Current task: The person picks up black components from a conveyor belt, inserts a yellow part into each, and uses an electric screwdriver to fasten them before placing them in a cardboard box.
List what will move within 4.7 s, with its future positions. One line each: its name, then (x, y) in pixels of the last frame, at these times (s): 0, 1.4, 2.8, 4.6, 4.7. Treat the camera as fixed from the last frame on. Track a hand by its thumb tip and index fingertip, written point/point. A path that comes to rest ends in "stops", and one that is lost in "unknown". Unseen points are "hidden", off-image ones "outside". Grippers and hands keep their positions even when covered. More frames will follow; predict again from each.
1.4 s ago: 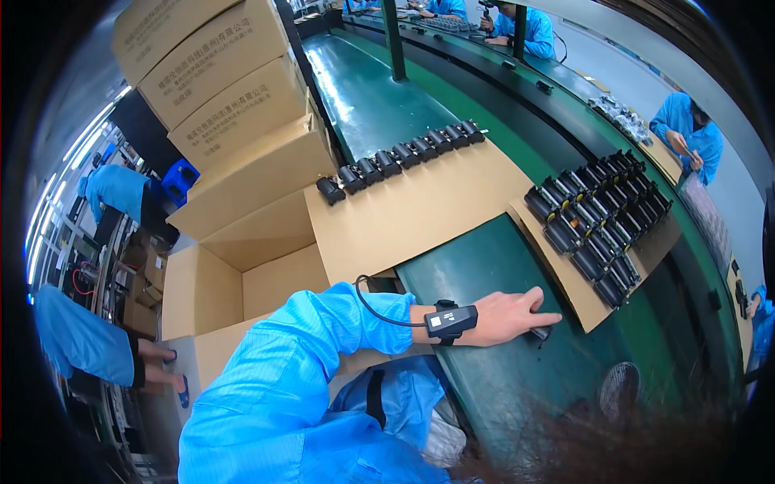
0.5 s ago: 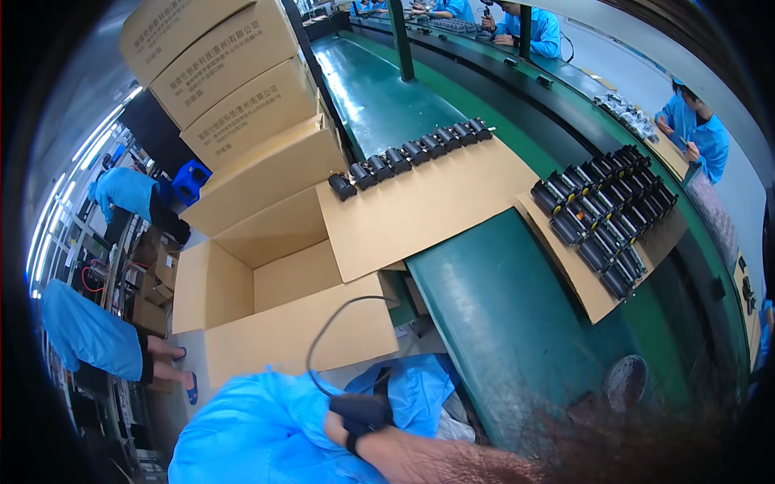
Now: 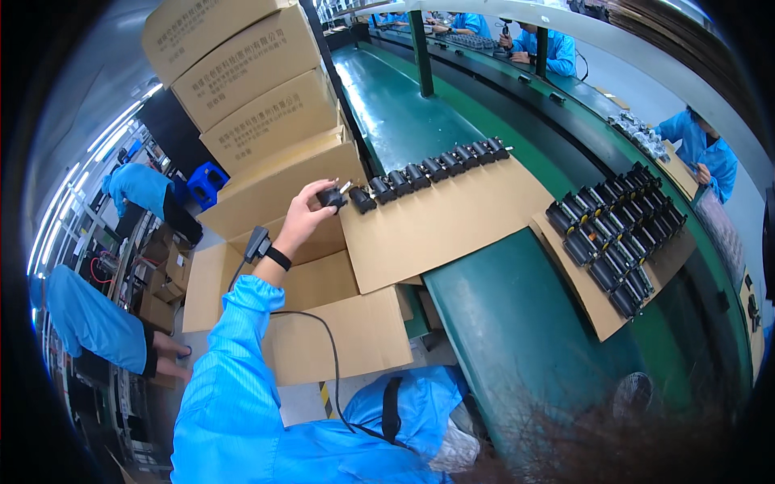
black printer component: (332, 197) (344, 200) (350, 205) stops
black printer component: (626, 301) (626, 301) (620, 299) (591, 432) (591, 432)
left hand: (333, 210)/(334, 182) (388, 213)/(383, 180) (602, 306)/(612, 300) (566, 435)/(596, 425) (567, 435)/(596, 424)
right hand: outside/(669, 456) (686, 453)/(680, 421) outside/(661, 475) (671, 472)/(667, 422) (670, 473)/(667, 422)

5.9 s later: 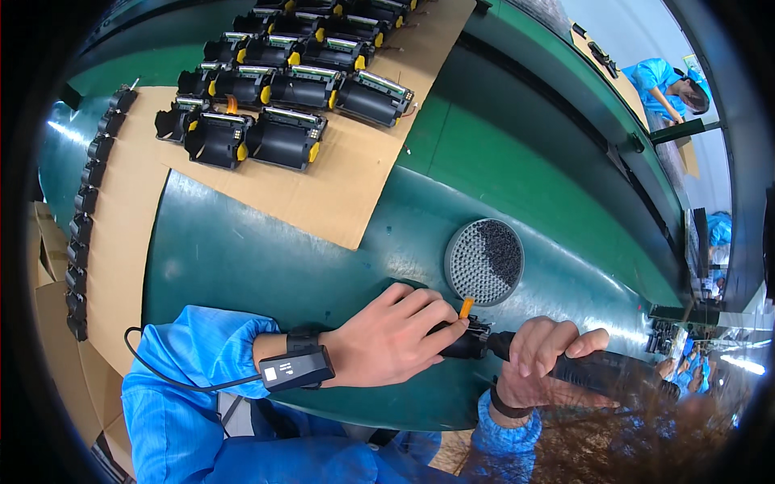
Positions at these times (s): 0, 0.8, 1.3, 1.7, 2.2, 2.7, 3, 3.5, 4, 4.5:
black electric screwdriver: (584, 367) (587, 366) (584, 367) (573, 372) (597, 349) (592, 313) (592, 314) (597, 349) (561, 371) (558, 369)
right hand: (616, 404)/(576, 347) (613, 400)/(575, 344) (604, 410)/(562, 345) (583, 418)/(548, 352) (635, 402)/(625, 329) (636, 356)/(596, 285) (633, 361)/(595, 290) (643, 396)/(619, 334) (604, 420)/(567, 365) (596, 420)/(556, 357)

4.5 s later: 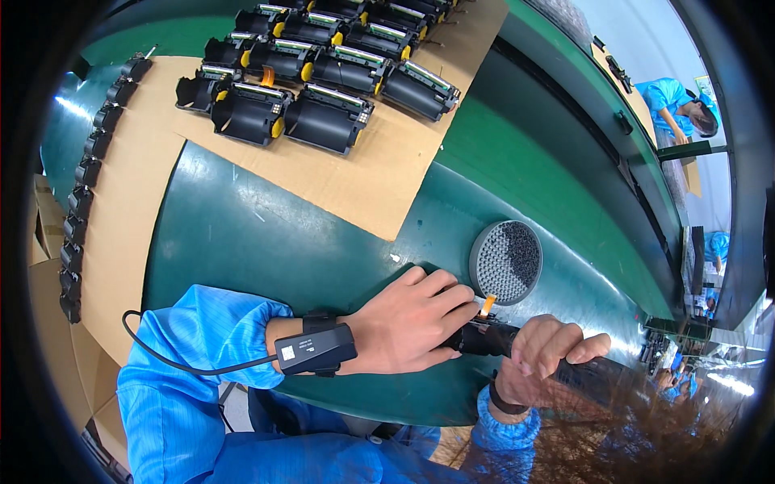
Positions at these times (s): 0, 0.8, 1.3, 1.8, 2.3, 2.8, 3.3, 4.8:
black printer component: hidden (475, 331) (357, 319) (151, 215) (159, 73) (150, 70) stops
black printer component: (420, 91) (420, 91) (420, 91) (420, 91) (420, 91) (420, 91) (487, 288) (483, 336)
black electric screwdriver: (575, 367) (595, 362) hidden hidden hidden hidden (604, 363) (600, 325)
right hand: (607, 416)/(575, 356) (639, 398)/(613, 354) (625, 380)/(618, 343) (626, 366)/(614, 328) (625, 361)/(612, 324) (624, 376)/(612, 339) (630, 388)/(620, 351) (626, 370)/(588, 298)

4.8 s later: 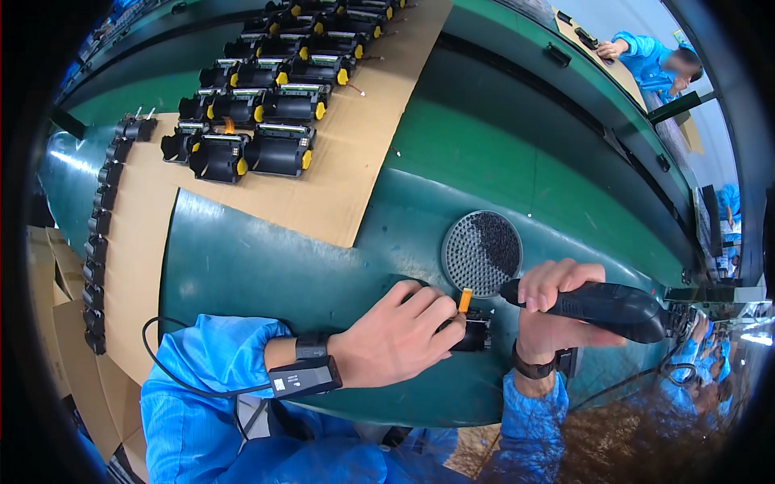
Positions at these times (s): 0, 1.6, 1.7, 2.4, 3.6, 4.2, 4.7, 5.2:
black electric screwdriver: (587, 305) (570, 360) (571, 361) (595, 314) (587, 296) (576, 359) (564, 345) (554, 361)
left hand: (441, 352)/(462, 317) (443, 351)/(452, 321) (442, 351)/(452, 321) (444, 351)/(465, 301) (444, 349)/(464, 300) stops
right hand: (627, 352)/(569, 278) (602, 412)/(549, 338) (600, 414)/(548, 339) (644, 360)/(597, 285) (629, 340)/(575, 271) (633, 395)/(576, 341) (617, 387)/(555, 328) (590, 410)/(546, 345)

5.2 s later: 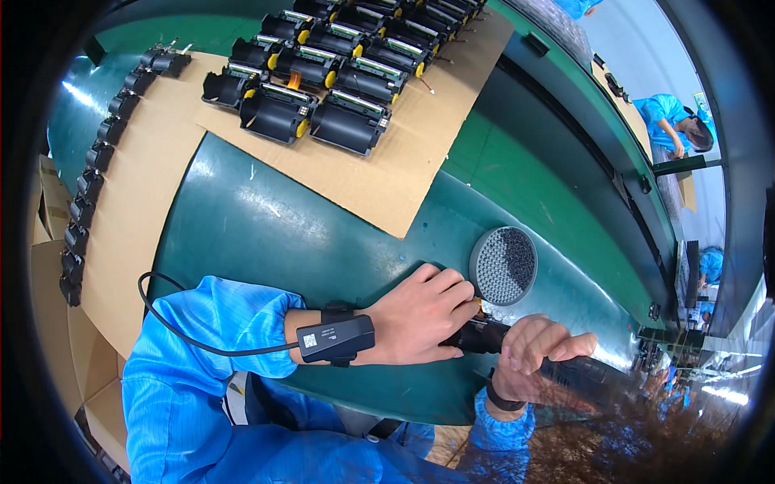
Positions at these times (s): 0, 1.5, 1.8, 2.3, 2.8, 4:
black printer component: (478, 335) (480, 335) (479, 330) (376, 265) (387, 305) (160, 84)
black electric screwdriver: (569, 365) (598, 346) (596, 350) (599, 358) hidden hidden
left hand: (454, 351)/(474, 303) (449, 342)/(472, 303) (459, 334)/(463, 299) (348, 298)/(385, 263) (359, 323)/(399, 318) (172, 82)/(152, 63)
right hand: (595, 408)/(563, 351) (631, 364)/(613, 332) (631, 372)/(612, 338) (631, 376)/(612, 348) (627, 355)/(608, 320) (625, 346)/(604, 315)

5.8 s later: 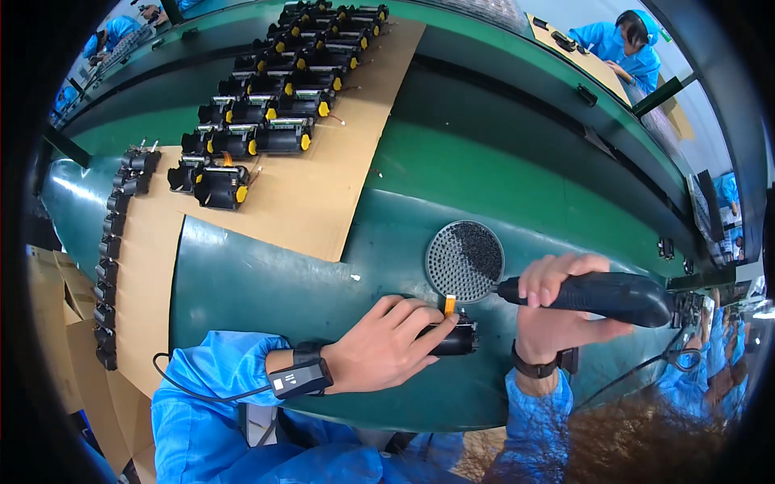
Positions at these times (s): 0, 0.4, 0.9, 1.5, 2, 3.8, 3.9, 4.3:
black electric screwdriver: (586, 295) (575, 286) (574, 290) (567, 348) (563, 348) (569, 290) stops
right hand: (642, 339)/(582, 267) (623, 322)/(554, 260) (623, 334)/(557, 268) (610, 387)/(550, 331) (602, 389)/(539, 327) (621, 326)/(563, 262) (622, 327)/(564, 263) (616, 327)/(557, 265)

